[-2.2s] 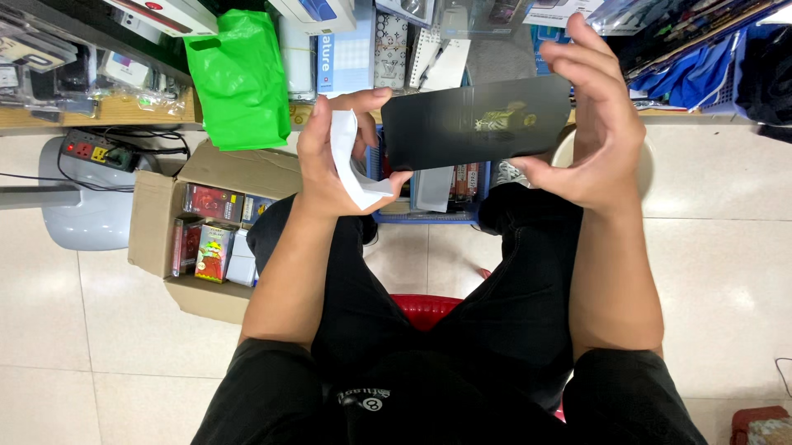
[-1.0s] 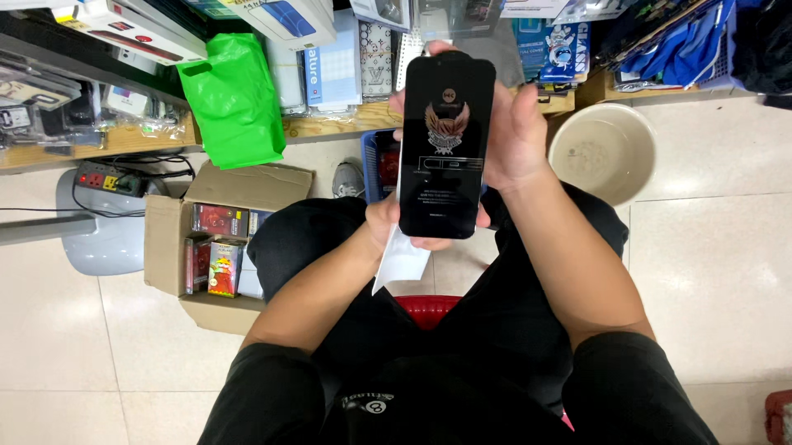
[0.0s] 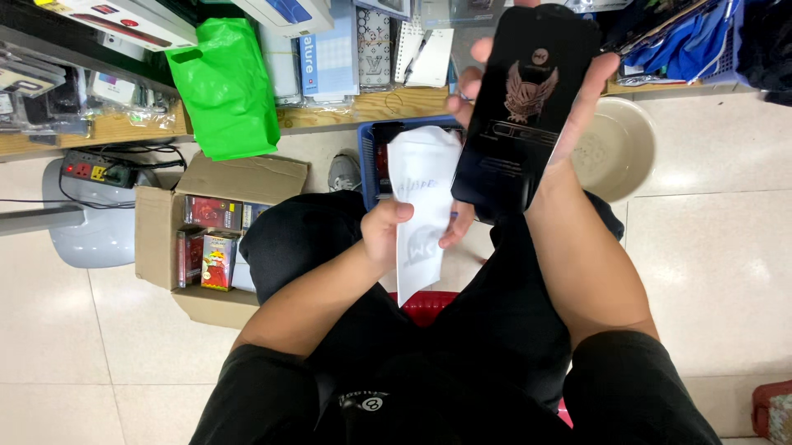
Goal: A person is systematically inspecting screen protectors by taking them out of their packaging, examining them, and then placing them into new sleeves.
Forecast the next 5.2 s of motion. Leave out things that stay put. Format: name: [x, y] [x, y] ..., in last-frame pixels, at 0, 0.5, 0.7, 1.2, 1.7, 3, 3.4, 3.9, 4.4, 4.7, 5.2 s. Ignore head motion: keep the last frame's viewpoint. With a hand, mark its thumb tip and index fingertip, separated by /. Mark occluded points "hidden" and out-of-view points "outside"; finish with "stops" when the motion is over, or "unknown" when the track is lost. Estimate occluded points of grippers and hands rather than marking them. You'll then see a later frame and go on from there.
black screen protector with eagle print: [525, 109] [524, 104] [506, 96] [503, 89] [574, 141] [546, 78] [538, 85] [514, 95] [499, 89] [490, 88] [432, 108]
white sleeve with handwriting: hidden [382, 154] [367, 137] [370, 136] [382, 144] [405, 212] [398, 219] [399, 227] [407, 224] [395, 214] [360, 207]
left hand: [411, 215]/[457, 209] [352, 154]/[382, 112] [353, 144]/[378, 107] [368, 126]/[377, 94] [379, 118]/[394, 105] [449, 165]/[450, 165] [453, 168]/[453, 169] [458, 171]/[461, 176] [456, 165]/[454, 180] [446, 152]/[448, 168] [413, 130]/[420, 142]
right hand: [608, 55]/[520, 6] [601, 86]/[516, 12] [558, 77]/[501, 11] [555, 68]/[490, 27] [637, 58]/[584, 45] [619, 32]/[512, 31] [606, 37]/[502, 38] [573, 41]/[475, 44] [558, 40]/[469, 38] [547, 36]/[498, 10] [478, 101]/[427, 79]

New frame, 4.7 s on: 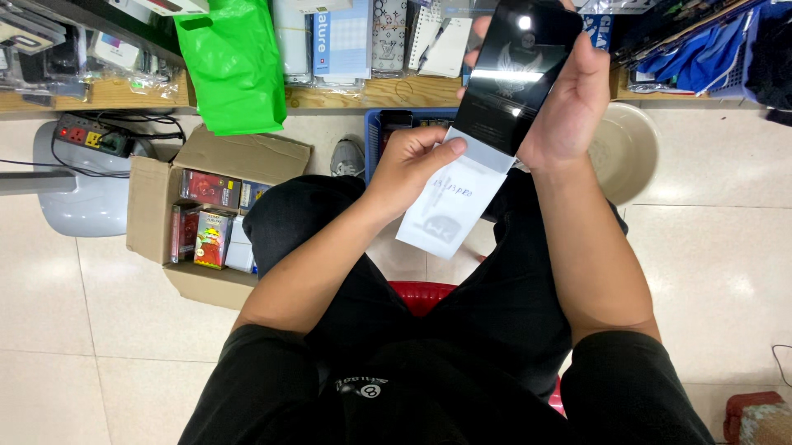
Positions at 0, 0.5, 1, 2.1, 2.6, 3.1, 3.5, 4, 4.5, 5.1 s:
black screen protector with eagle print: [515, 84] [455, 99] hidden hidden hidden hidden hidden hidden hidden hidden
white sleeve with handwriting: [454, 194] [438, 177] [423, 163] [410, 108] [454, 126] [473, 159] [467, 160] stops
white sleeve with grey logo: [435, 165] [435, 165] [435, 165] [435, 165] [435, 165] [435, 165] [435, 165] [433, 162] [431, 160] [439, 66]
left hand: [464, 145]/[463, 161] [433, 120]/[438, 133] [422, 105]/[434, 110] [409, 76]/[401, 64] [383, 64]/[377, 69] [404, 55]/[401, 44] [411, 62]/[408, 48] [423, 73]/[419, 53] [392, 63]/[392, 42] [410, 90]/[418, 89]
right hand: [579, 35]/[532, 5] [504, 96]/[452, 69] [451, 126]/[432, 102] [435, 109]/[434, 103] [472, 130]/[465, 129] [489, 168]/[487, 166] [418, 172]/[449, 154] [420, 175]/[444, 166] [440, 160]/[445, 164] [465, 71]/[466, 70]

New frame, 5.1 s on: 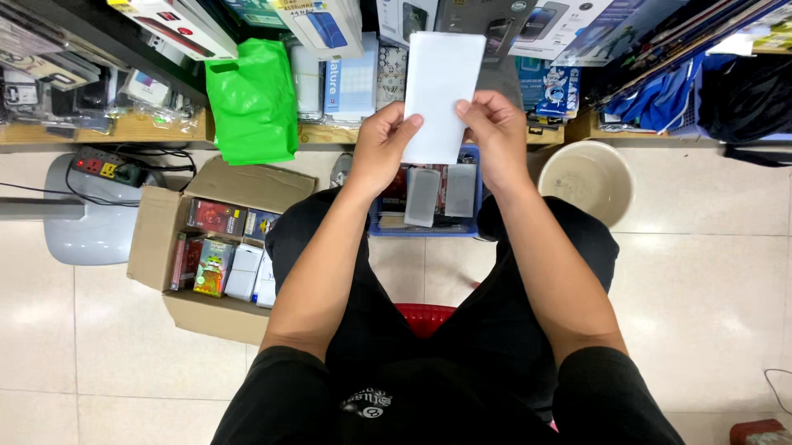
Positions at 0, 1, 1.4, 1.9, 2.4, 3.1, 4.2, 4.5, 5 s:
black screen protector with eagle print: hidden hidden [476, 65] [462, 69] [535, 50] [539, 79] [567, 101] [528, 122] [459, 166]
white sleeve with grey logo: [442, 98] [451, 129] [453, 123] [450, 109] [490, 116] [480, 128] [460, 206] [455, 192] [433, 191]
left hand: [418, 117]/[425, 116] [453, 157]/[452, 166] [450, 160]/[449, 160] [441, 144]/[430, 140] [444, 161]/[451, 139] [442, 159]/[438, 150] [448, 173]/[495, 184] [446, 153]/[498, 168] [427, 147]/[483, 154]
right hand: [463, 102]/[464, 102] [463, 117]/[463, 105] [486, 94]/[488, 67] [437, 122]/[487, 52] [513, 118]/[533, 31] [552, 61]/[549, 60] [665, 48]/[597, 35] [627, 57]/[559, 49] [496, 106]/[458, 105]

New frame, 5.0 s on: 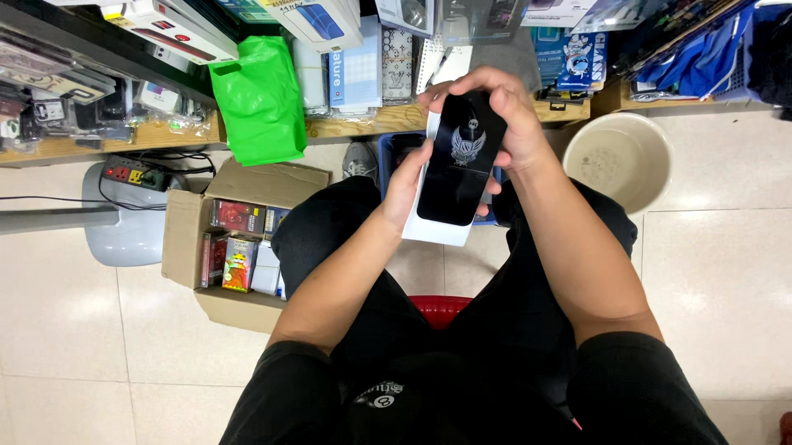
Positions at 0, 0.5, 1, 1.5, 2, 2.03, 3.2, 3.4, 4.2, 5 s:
black screen protector with eagle print: [460, 158] [432, 143] [424, 131] [377, 100] [423, 131] [424, 131] [396, 115] [424, 135] [434, 138] [425, 131]
white sleeve with grey logo: [436, 185] [408, 165] [406, 161] [363, 133] [404, 156] [404, 157] [380, 147] [399, 160] [408, 164] [400, 155]
left hand: [426, 138]/[489, 141] [399, 136]/[459, 117] [392, 118]/[449, 111] [344, 91]/[402, 77] [398, 122]/[442, 119] [398, 123]/[439, 116] [359, 110]/[421, 96] [389, 127]/[442, 121] [400, 136]/[428, 107] [397, 125]/[422, 102]
right hand: [494, 91]/[455, 92] [506, 51]/[522, 99] [455, 129]/[454, 52] [402, 202]/[378, 147] [451, 145]/[445, 62] [448, 149]/[440, 68] [408, 216]/[375, 168] [438, 186]/[410, 116] [439, 165]/[427, 78] [428, 168]/[408, 88]

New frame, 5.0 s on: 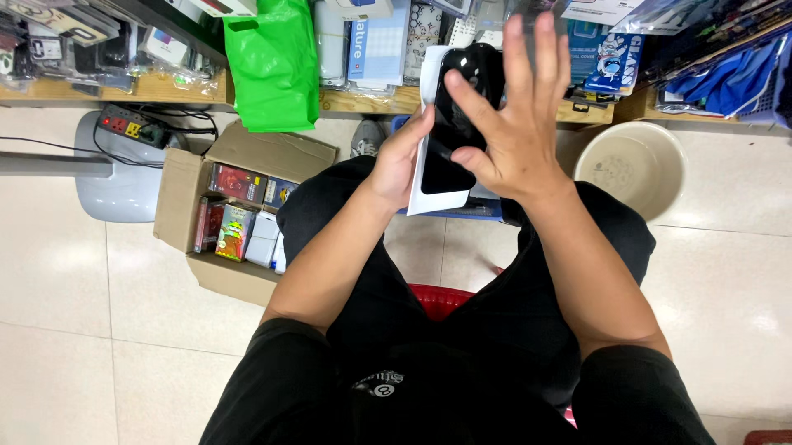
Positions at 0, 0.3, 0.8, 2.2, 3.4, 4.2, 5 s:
black screen protector with eagle print: [460, 119] [424, 90] [397, 77] [455, 117] [507, 96] [493, 100] [483, 94]
white sleeve with grey logo: [431, 141] [404, 125] [382, 114] [425, 144] [386, 114] [399, 113] [399, 118]
left hand: [432, 110]/[461, 88] [392, 82]/[433, 70] [355, 66]/[426, 49] [422, 106]/[454, 90] [452, 164]/[393, 49] [434, 150]/[402, 64] [438, 138]/[392, 76]
right hand: [462, 159]/[453, 71] [417, 202]/[393, 129] [439, 206]/[408, 144] [500, 133]/[505, 41] [564, 135]/[579, 13] [512, 133]/[547, 52] [501, 127]/[545, 47]

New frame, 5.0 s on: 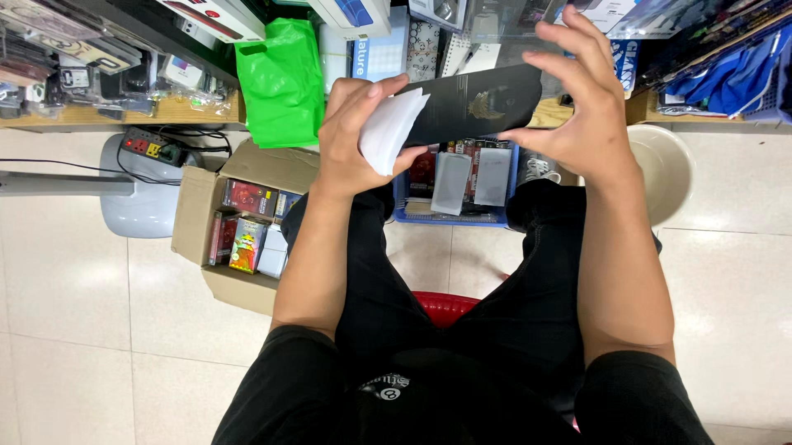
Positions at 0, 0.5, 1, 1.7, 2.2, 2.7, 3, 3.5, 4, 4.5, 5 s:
black screen protector with eagle print: [468, 106] [503, 115] [523, 134] [558, 106] [553, 103] [558, 115] [610, 141] [583, 134] [532, 121] [516, 141] [517, 144]
white sleeve with grey logo: [389, 131] [441, 127] [463, 208] [479, 184] [456, 156] [436, 144] [440, 147] [452, 153] [459, 158] [444, 128] [448, 132]
left hand: [428, 148]/[378, 93] [465, 178]/[458, 91] [458, 181]/[523, 188] [464, 163]/[523, 166] [459, 139]/[473, 126] [441, 126]/[437, 103] [439, 126]/[440, 105] [444, 131]/[472, 117] [450, 142]/[464, 134] [436, 120]/[449, 108] [435, 129]/[448, 113]
right hand: [490, 137]/[525, 60] [506, 140]/[522, 61] [618, 70]/[513, 29] [632, 38]/[549, 30] [625, 42]/[555, 17] [652, 47]/[559, 15] [702, 44]/[636, 53] [701, 64]/[602, 59] [598, 65]/[508, 51] [537, 84]/[483, 89] [534, 90]/[481, 88]

